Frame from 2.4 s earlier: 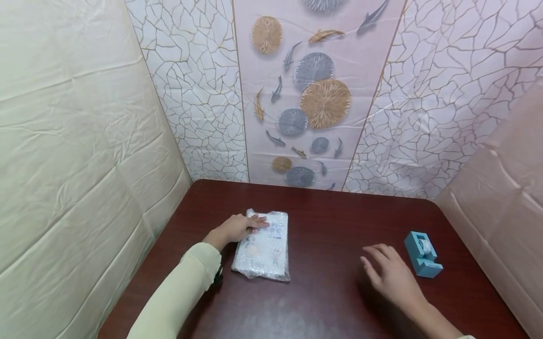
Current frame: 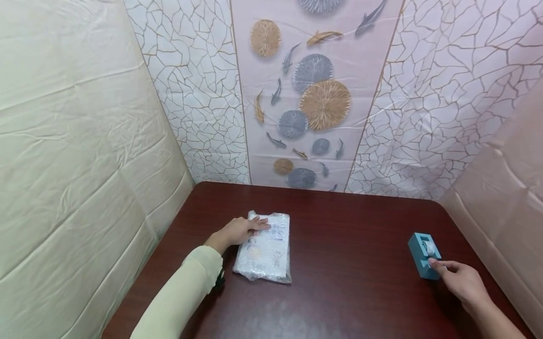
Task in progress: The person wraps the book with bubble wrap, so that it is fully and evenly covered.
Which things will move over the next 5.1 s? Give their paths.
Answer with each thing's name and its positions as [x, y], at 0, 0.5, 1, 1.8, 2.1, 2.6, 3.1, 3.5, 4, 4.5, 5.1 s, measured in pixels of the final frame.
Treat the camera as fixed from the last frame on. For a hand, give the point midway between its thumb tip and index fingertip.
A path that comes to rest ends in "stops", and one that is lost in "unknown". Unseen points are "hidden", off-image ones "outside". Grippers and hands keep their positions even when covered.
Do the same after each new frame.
strip of clear tape: [433, 258] [434, 258] [435, 259] [435, 265] [437, 266] [437, 267] [438, 266] [438, 268] [436, 265] [415, 253] [393, 240]
right hand: [438, 262] [437, 261] [436, 260] [440, 267] [443, 271] [440, 272] [441, 273] [444, 277] [436, 265] [414, 254] [393, 245]

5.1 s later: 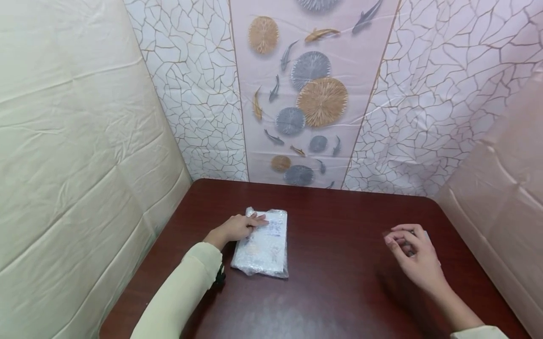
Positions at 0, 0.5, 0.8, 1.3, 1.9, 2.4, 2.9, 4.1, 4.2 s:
strip of clear tape: [389, 234] [371, 229] [366, 229] [349, 227] [329, 227] [312, 228] [295, 230] [265, 232] [263, 232]
right hand: [389, 240] [373, 236] [371, 233] [352, 231] [334, 232] [317, 235] [301, 238] [270, 241] [269, 241]

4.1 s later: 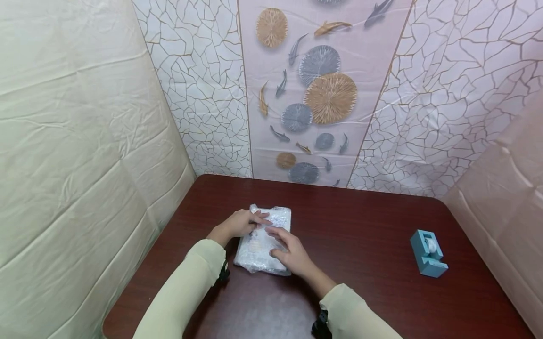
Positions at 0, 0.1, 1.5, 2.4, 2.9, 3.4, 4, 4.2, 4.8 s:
strip of clear tape: [269, 230] [267, 230] [258, 231] [256, 233] hidden hidden hidden hidden hidden
right hand: [274, 240] [273, 240] [260, 241] [255, 239] [255, 242] [262, 236] stops

